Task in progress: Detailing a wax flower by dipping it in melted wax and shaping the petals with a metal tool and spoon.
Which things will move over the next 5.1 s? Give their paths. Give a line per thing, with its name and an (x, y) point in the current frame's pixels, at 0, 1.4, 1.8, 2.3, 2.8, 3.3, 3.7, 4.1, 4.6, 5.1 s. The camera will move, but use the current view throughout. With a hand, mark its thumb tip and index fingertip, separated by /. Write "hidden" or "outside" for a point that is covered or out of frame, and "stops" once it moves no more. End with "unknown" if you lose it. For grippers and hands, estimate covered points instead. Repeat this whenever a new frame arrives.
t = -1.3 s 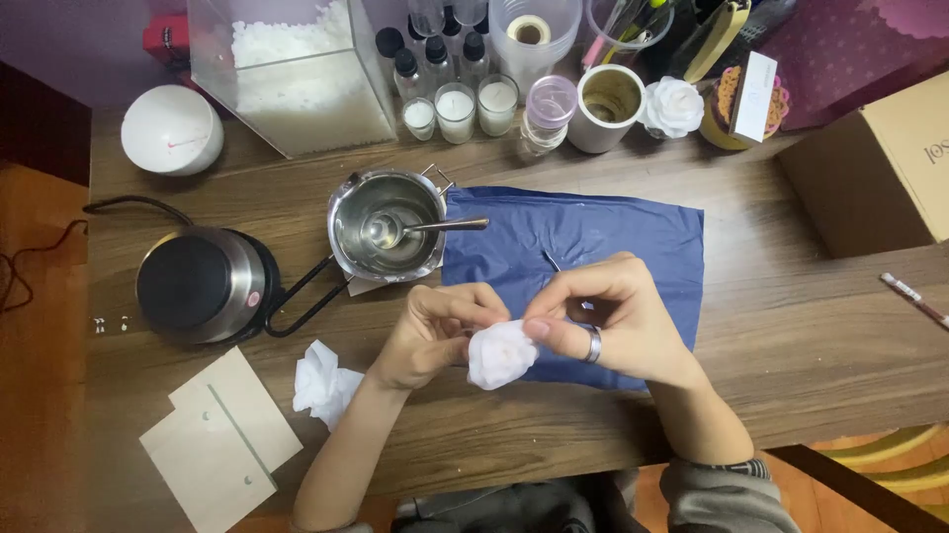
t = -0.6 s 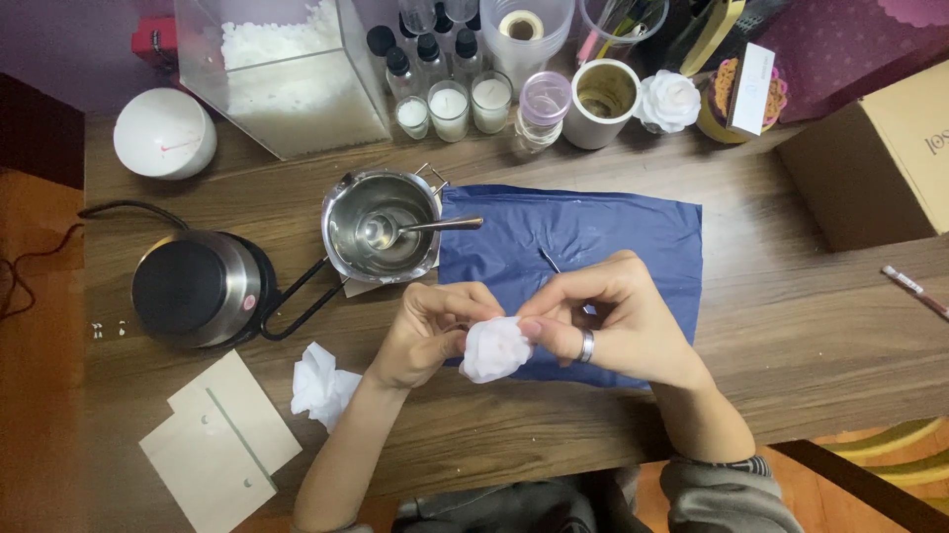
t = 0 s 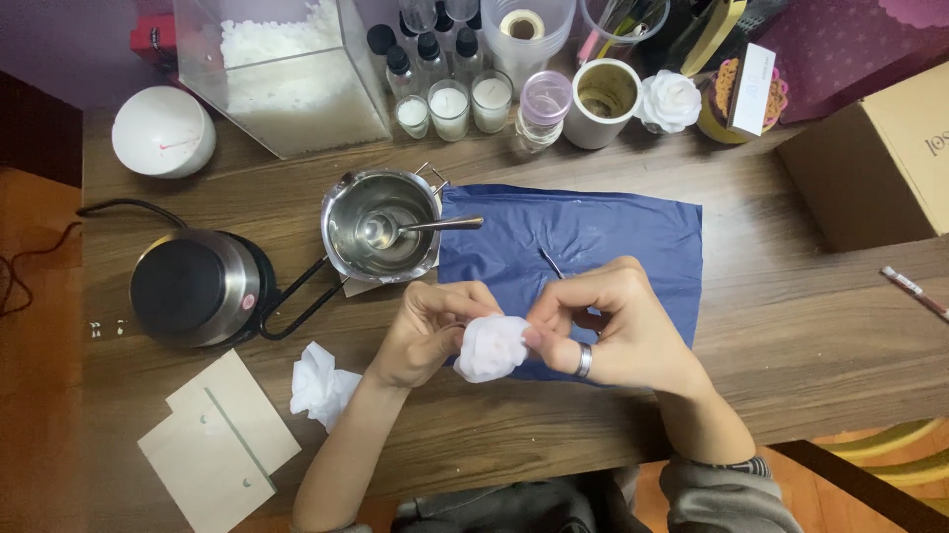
white wax flower with wick: (491, 348) (502, 355) (498, 348) (477, 335) (482, 344) (481, 346) (479, 353) (491, 368) (483, 364) (493, 345)
left hand: (470, 336)/(497, 312) (484, 341)/(513, 325) (476, 334)/(506, 320) (406, 351)/(477, 301) (447, 342)/(483, 312) (419, 355)/(478, 315) (422, 343)/(482, 326) (462, 365)/(495, 338) (457, 383)/(478, 326) (496, 357)/(486, 325)
right hand: (522, 338)/(526, 346) (535, 329)/(535, 338) (534, 327)/(536, 339) (499, 349)/(513, 349) (502, 352)/(521, 356) (515, 365)/(527, 361) (545, 368)/(527, 363) (561, 372)/(534, 364) (547, 331)/(534, 318) (526, 334)/(527, 344)

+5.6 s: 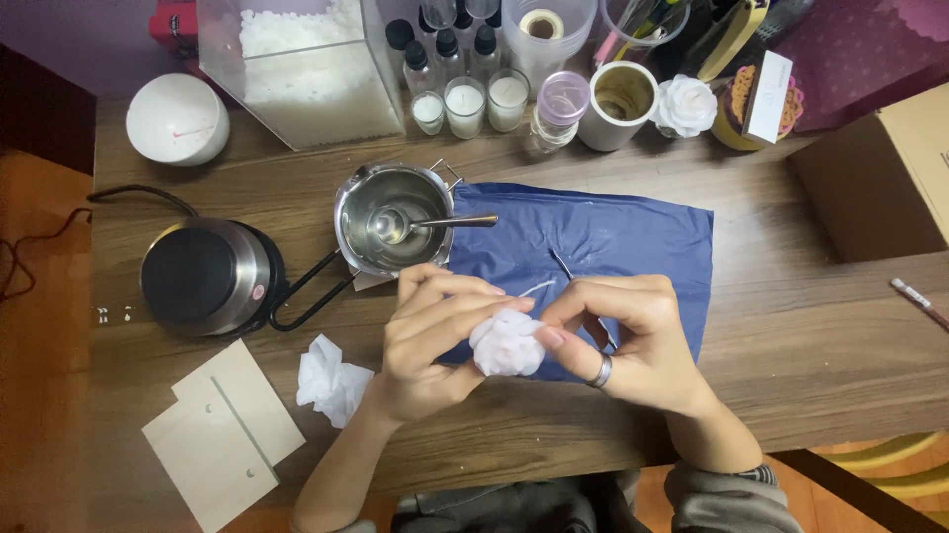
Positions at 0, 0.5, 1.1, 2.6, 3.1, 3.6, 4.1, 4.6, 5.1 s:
white wax flower with wick: (507, 343) (519, 357) (515, 360) (489, 370) (473, 349) (468, 343) (507, 315) (506, 370) (506, 405)
left hand: (523, 347)/(517, 311) (536, 363)/(531, 333) (540, 369)/(528, 337) (539, 375)/(520, 349) (519, 317)/(487, 340) (520, 299)/(479, 338) (497, 344)/(496, 290) (509, 376)/(493, 335) (516, 417)/(494, 370)
right hand: (542, 329)/(544, 342) (538, 331)/(548, 337) (541, 341)/(546, 352) (533, 351)/(540, 367) (527, 343)/(529, 351) (492, 391)/(484, 368) (567, 328)/(549, 326) (571, 391)/(547, 385) (585, 423)/(554, 410)

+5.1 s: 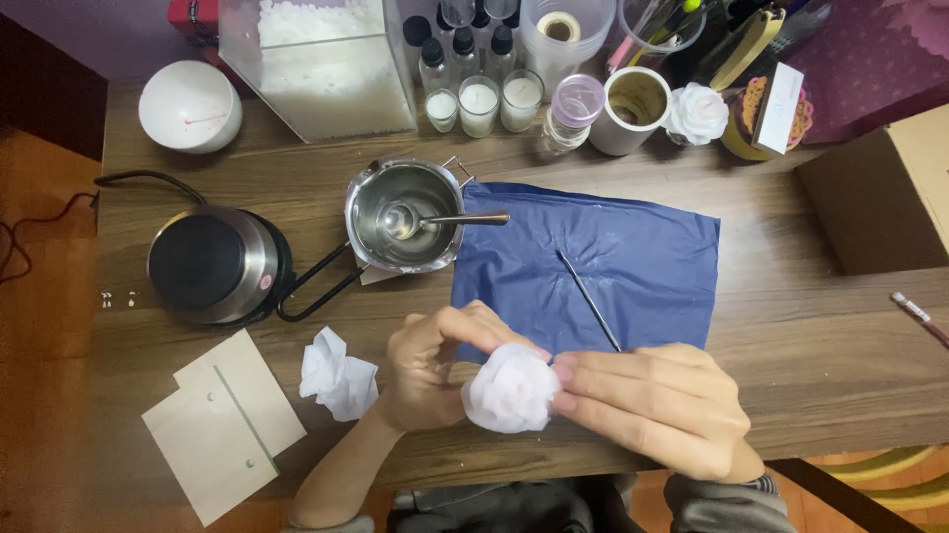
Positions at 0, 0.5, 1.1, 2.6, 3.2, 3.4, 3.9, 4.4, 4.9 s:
white wax flower with wick: (510, 389) (514, 405) (509, 404) (503, 328) (518, 369) (518, 374) (522, 398) (524, 415) (524, 414)
left hand: (519, 402)/(499, 356) (513, 417)/(503, 373) (506, 416)/(488, 373) (507, 355)/(470, 311) (503, 386)/(477, 337) (507, 386)/(485, 345) (512, 392)/(506, 366) (518, 410)/(506, 376) (506, 409)/(506, 377)
right hand: (588, 409)/(558, 396) (592, 423)/(566, 414) (563, 383)/(573, 356) (547, 375)/(531, 365) (591, 376)/(569, 360) (594, 362)/(573, 362) (598, 406)/(565, 398) (579, 433)/(568, 417) (587, 435)/(570, 413)

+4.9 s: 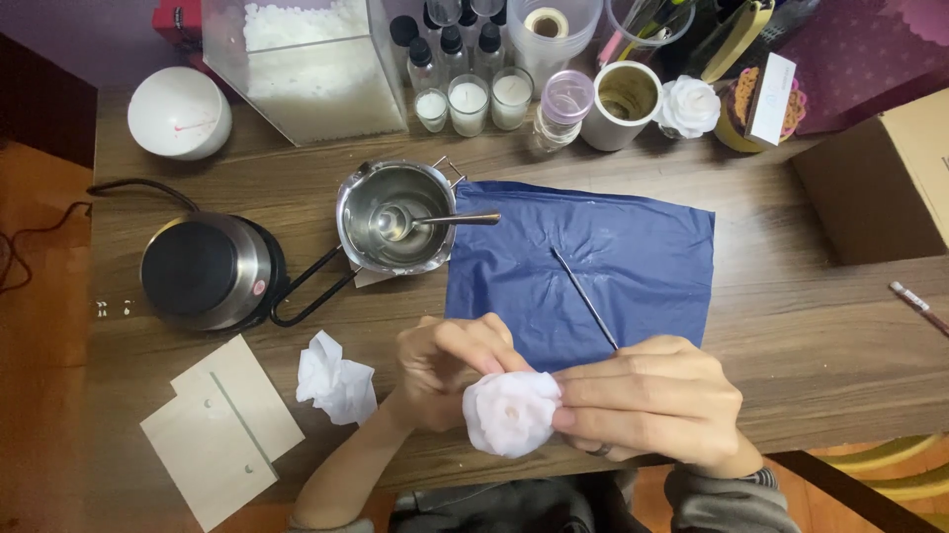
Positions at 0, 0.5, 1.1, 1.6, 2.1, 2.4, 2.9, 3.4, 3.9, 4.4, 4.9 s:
white wax flower with wick: (512, 413) (508, 406) (504, 404) (504, 392) (503, 388) (504, 395) (489, 386) (499, 381) (498, 376) (498, 341) (504, 316)
left hand: (494, 409)/(494, 376) (510, 425)/(496, 365) (512, 422)/(493, 373) (504, 389)/(501, 362) (507, 377)/(503, 363) (511, 385)/(505, 373) (510, 386)/(498, 361) (513, 368)/(503, 342) (509, 385)/(507, 344) (452, 410)/(508, 332) (513, 337)/(494, 314)
right hand: (574, 434)/(557, 411) (559, 436)/(553, 409) (558, 434)/(553, 413) (569, 394)/(556, 386) (576, 392)/(552, 381) (568, 403)/(553, 394) (539, 368)/(535, 355) (528, 372)/(521, 360) (523, 377)/(516, 348) (511, 359)/(522, 325) (526, 331)/(520, 307)

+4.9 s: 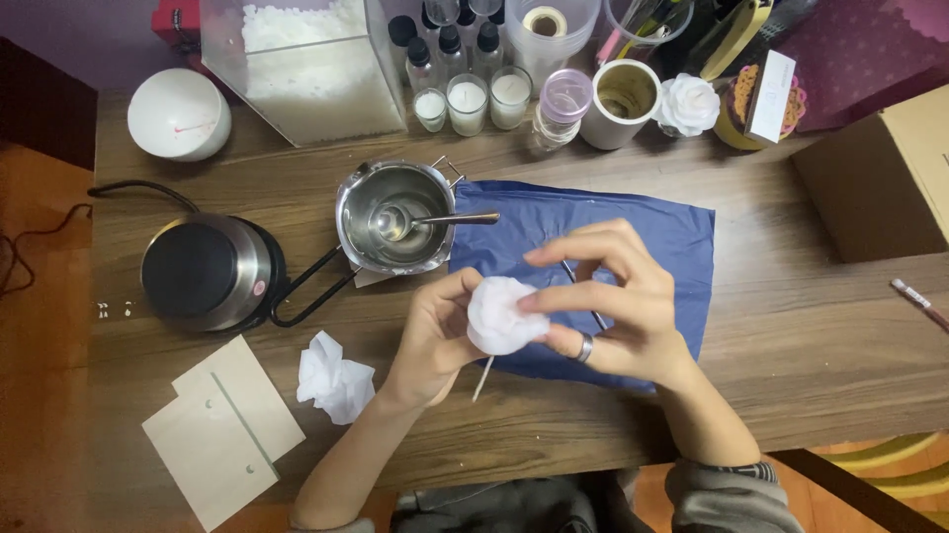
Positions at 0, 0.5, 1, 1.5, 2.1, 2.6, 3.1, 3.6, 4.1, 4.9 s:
white wax flower with wick: (506, 315) (509, 315) (510, 315) (480, 294) (468, 281) (477, 298) (472, 316) (480, 323) (486, 322) (471, 357)
left hand: (515, 337)/(496, 313) (512, 338)/(501, 314) (510, 336)/(506, 322) (489, 315)/(483, 284) (485, 287)/(478, 265) (497, 311)/(495, 298) (499, 352)/(493, 332) (507, 360)/(507, 341) (519, 355)/(513, 361) (511, 354)/(500, 327)
right hand: (529, 331)/(522, 307) (527, 333)/(525, 317) (529, 336)/(528, 317) (522, 337)/(559, 268) (478, 307)/(484, 300) (487, 317)/(488, 315) (499, 330)/(485, 331) (504, 352)/(495, 346) (515, 352)/(492, 344) (504, 344)/(507, 321)

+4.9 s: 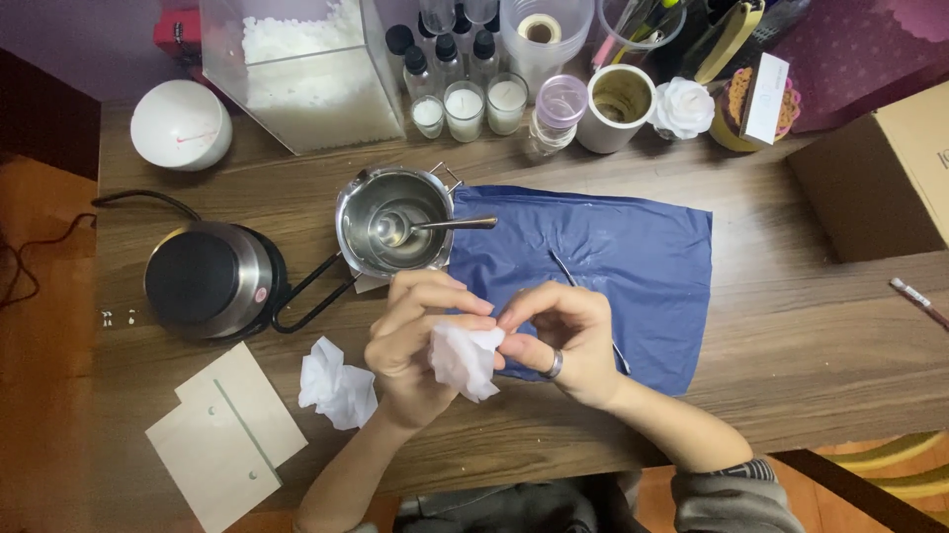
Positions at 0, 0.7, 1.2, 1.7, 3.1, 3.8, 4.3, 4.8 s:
white wax flower with wick: (466, 358) (474, 367) (501, 319) (503, 339) (510, 345) (492, 281) (355, 262) (314, 300)
thin metal sculpting tool: (569, 277) (569, 277) (569, 277) (569, 277) (569, 277) (569, 277) (549, 303) (556, 260)
left hand: (503, 354)/(494, 328) (513, 353)/(496, 342) (455, 308)/(468, 236) (518, 353)/(524, 296) (526, 367)/(529, 352) (489, 290)/(491, 265) (366, 276)/(347, 254) (316, 309)/(301, 290)
right hand: (498, 344)/(502, 322) (501, 352)/(493, 335) (520, 318)/(523, 299) (520, 341)/(522, 335) (540, 384)/(540, 383) (586, 279)/(589, 271) (550, 311)/(568, 307) (574, 248)/(568, 229)

